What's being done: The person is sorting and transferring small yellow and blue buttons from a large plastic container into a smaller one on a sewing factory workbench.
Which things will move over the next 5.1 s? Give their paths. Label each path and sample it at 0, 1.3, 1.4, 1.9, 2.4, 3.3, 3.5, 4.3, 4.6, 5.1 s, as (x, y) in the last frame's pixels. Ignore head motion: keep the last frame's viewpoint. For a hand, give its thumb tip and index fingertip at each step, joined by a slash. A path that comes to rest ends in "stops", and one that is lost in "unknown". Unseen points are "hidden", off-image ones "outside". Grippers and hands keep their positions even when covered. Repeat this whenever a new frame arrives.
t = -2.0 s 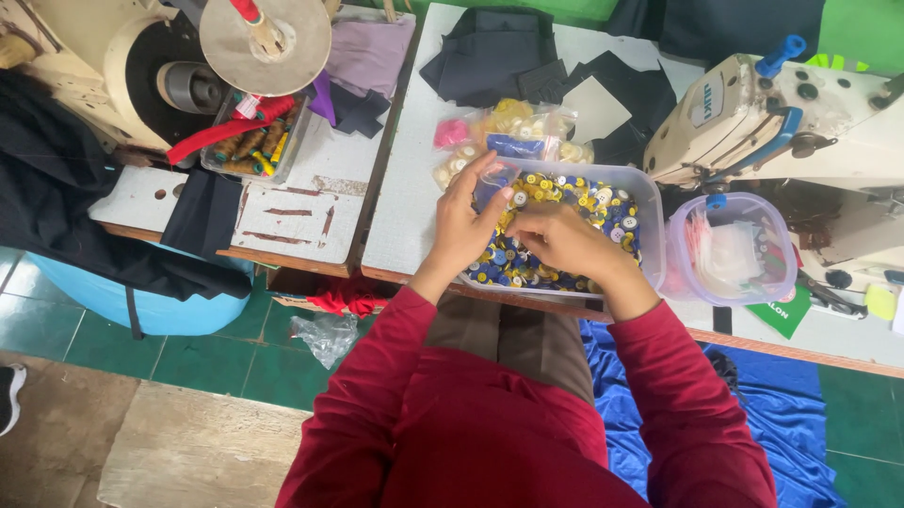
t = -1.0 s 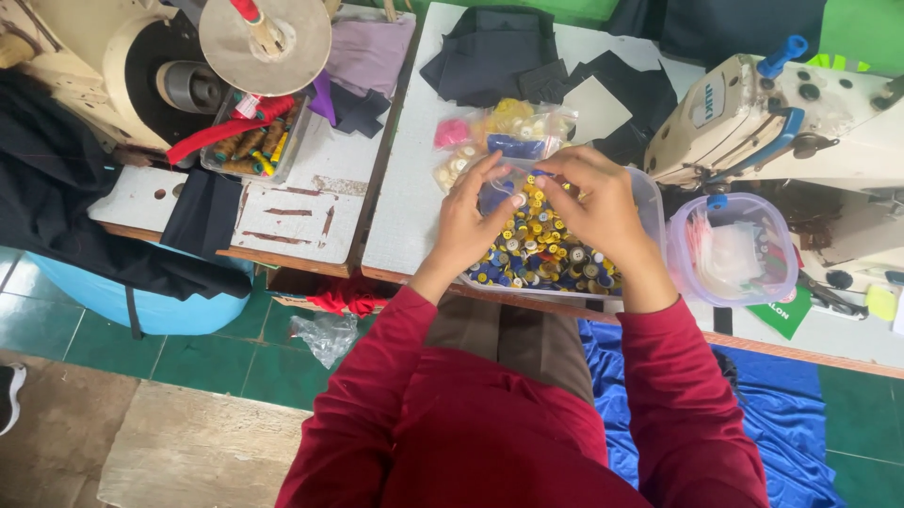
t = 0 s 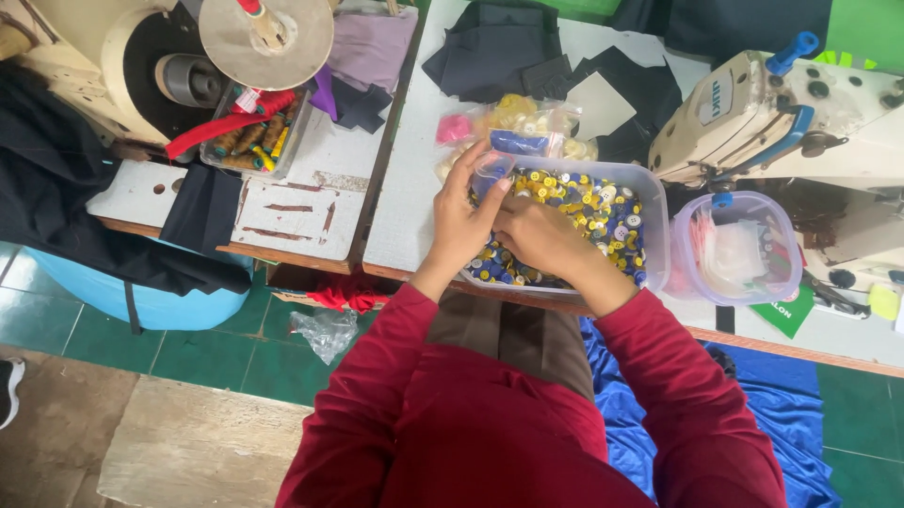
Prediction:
small clear zip bag of blue buttons: (489, 178) (488, 179) (489, 179) (497, 186) (506, 195) (498, 189) stops
left hand: (507, 183)/(483, 140) (509, 184)/(486, 142) (508, 185)/(486, 142) (518, 192)/(500, 149) (532, 208)/(518, 159) (521, 193)/(504, 151) stops
right hand: (499, 235)/(496, 230) (493, 233)/(495, 225) (500, 229)/(500, 223) (547, 189)/(540, 186) (535, 186)/(533, 178) (523, 270)/(511, 256) (524, 272)/(518, 265) (547, 244)/(539, 238) (537, 259)/(527, 258) (544, 255)/(536, 258)

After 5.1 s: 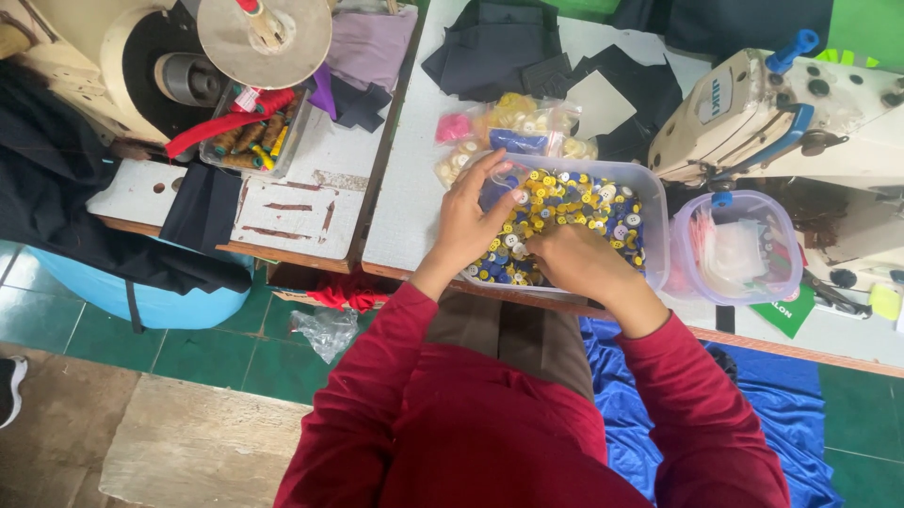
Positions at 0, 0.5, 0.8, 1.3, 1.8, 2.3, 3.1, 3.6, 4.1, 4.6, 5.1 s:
blue button: hidden (545, 237) (555, 183) hidden hidden hidden hidden hidden hidden hidden hidden
right hand: (544, 254)/(536, 257) (552, 233)/(539, 232) (561, 183)/(556, 173) (584, 173)/(578, 164) (619, 224)/(612, 225) (582, 212)/(569, 200) (596, 232)/(590, 223) (593, 211)/(586, 201) (552, 178)/(540, 167) (604, 217)/(611, 200) (525, 237)/(512, 225)

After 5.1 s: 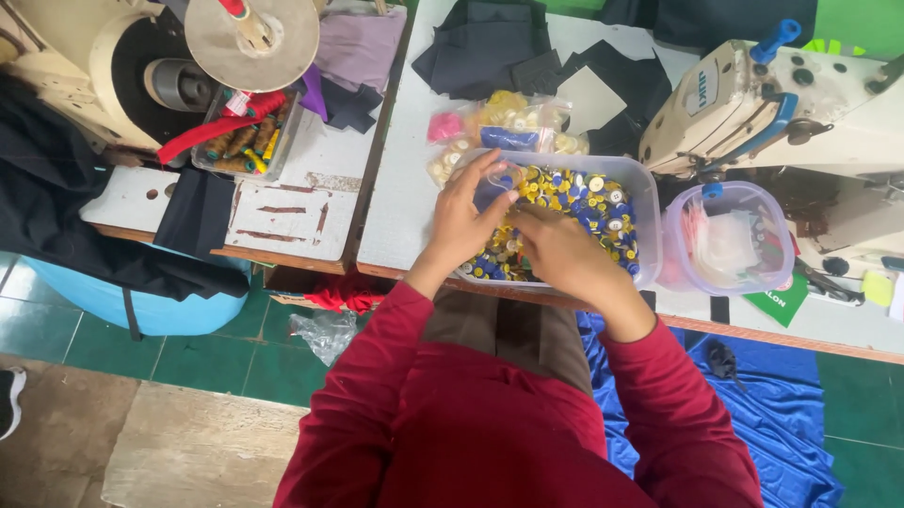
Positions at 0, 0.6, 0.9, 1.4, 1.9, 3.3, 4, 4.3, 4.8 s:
right hand: (519, 236)/(506, 224) (566, 226)/(561, 199) (577, 205)/(571, 198) (585, 190)/(579, 174) (564, 191)/(561, 184) (578, 196)/(571, 192) (587, 223)/(580, 207) (590, 222)/(583, 213) (594, 197)/(595, 192)

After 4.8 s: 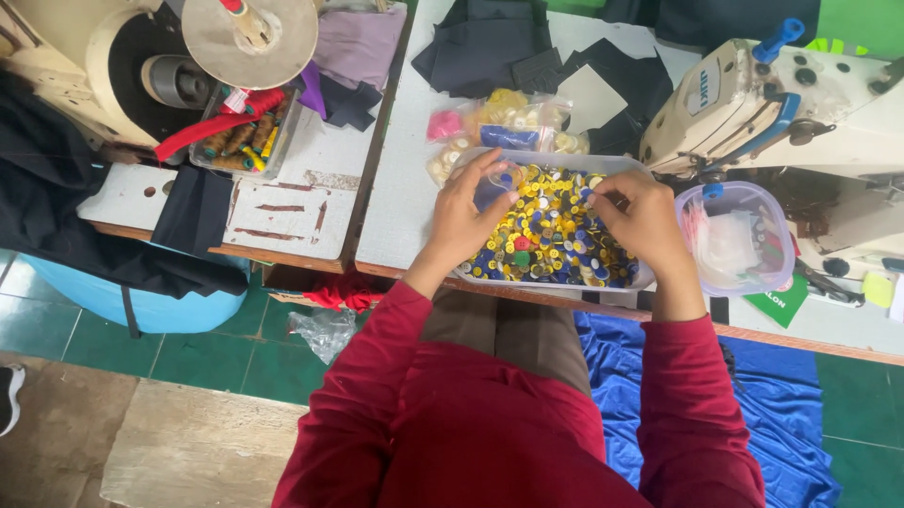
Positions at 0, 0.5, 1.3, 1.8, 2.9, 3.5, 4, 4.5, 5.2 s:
right hand: (594, 197)/(595, 191) (526, 187)/(510, 179) (593, 221)/(582, 212) (591, 217)/(579, 206) (594, 219)/(584, 210) (552, 182)/(542, 175) (604, 174)/(595, 167) (589, 212)/(581, 203) (577, 201)/(572, 189)

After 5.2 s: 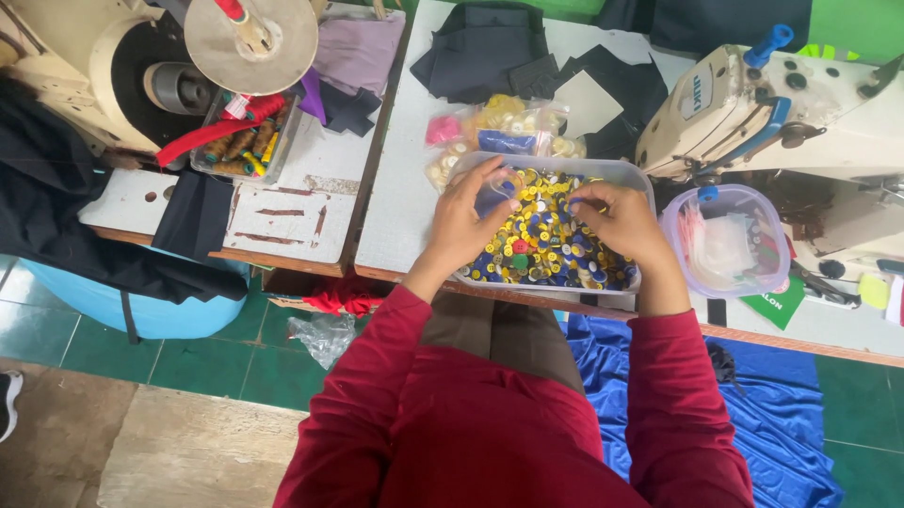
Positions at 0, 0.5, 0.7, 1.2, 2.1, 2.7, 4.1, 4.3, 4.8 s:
right hand: (574, 205)/(569, 193) (567, 218)/(558, 211) (568, 222)/(561, 215) (570, 220)/(568, 211) (567, 231)/(562, 225) (575, 201)/(564, 199) (517, 196)/(507, 196) (573, 190)/(566, 188) (604, 230)/(596, 220)

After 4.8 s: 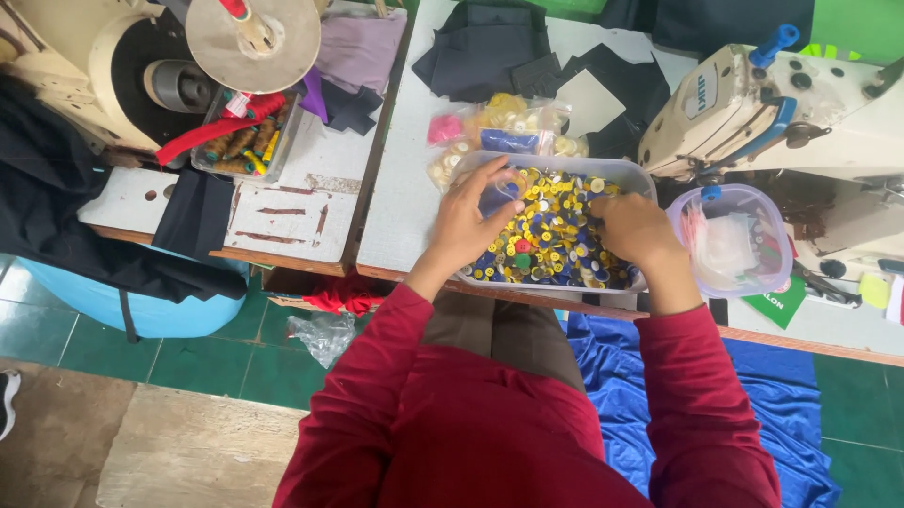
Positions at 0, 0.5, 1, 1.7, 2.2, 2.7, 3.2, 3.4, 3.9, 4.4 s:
small clear zip bag of blue buttons: (500, 193) (500, 193) (499, 193) (500, 193) (500, 193) (499, 194) (498, 190) (502, 193) (522, 189) (522, 205)
left hand: (521, 205)/(508, 157) (522, 205)/(507, 156) (520, 204)/(507, 156) (521, 206)/(506, 156) (521, 205)/(506, 156) (521, 207)/(506, 156) (516, 198)/(507, 155) (515, 200)/(508, 148) (531, 224)/(512, 156) (515, 200)/(526, 190)
right hand: (604, 228)/(596, 218) (601, 209)/(588, 203) (593, 209)/(578, 210) (587, 201)/(583, 195) (584, 211)/(572, 206) (531, 178)/(521, 174) (535, 177)/(522, 165) (523, 191)/(504, 171) (539, 186)/(544, 187) (525, 213)/(520, 193)

